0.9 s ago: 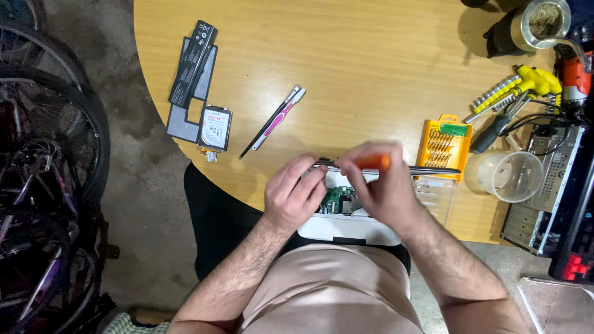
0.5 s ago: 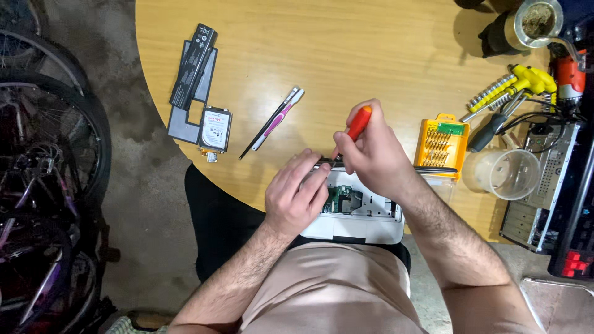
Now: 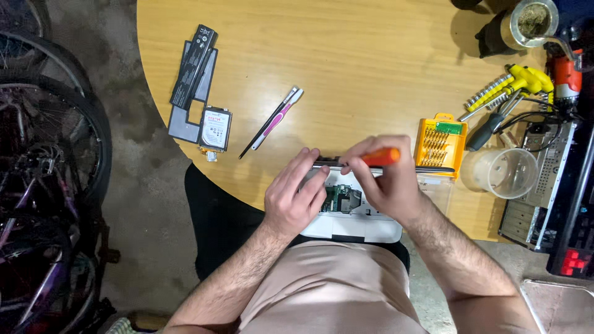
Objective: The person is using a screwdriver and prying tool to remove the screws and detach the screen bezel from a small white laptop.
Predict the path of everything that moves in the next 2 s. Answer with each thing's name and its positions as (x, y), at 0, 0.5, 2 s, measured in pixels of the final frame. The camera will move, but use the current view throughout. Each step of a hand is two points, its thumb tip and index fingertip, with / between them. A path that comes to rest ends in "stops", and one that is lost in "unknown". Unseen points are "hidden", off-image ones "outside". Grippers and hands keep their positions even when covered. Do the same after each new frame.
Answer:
orange-handled screwdriver: (373, 159) (359, 200) (376, 144)
right hand: (349, 156)/(363, 148) (334, 188)/(354, 202) (354, 148)/(365, 139)

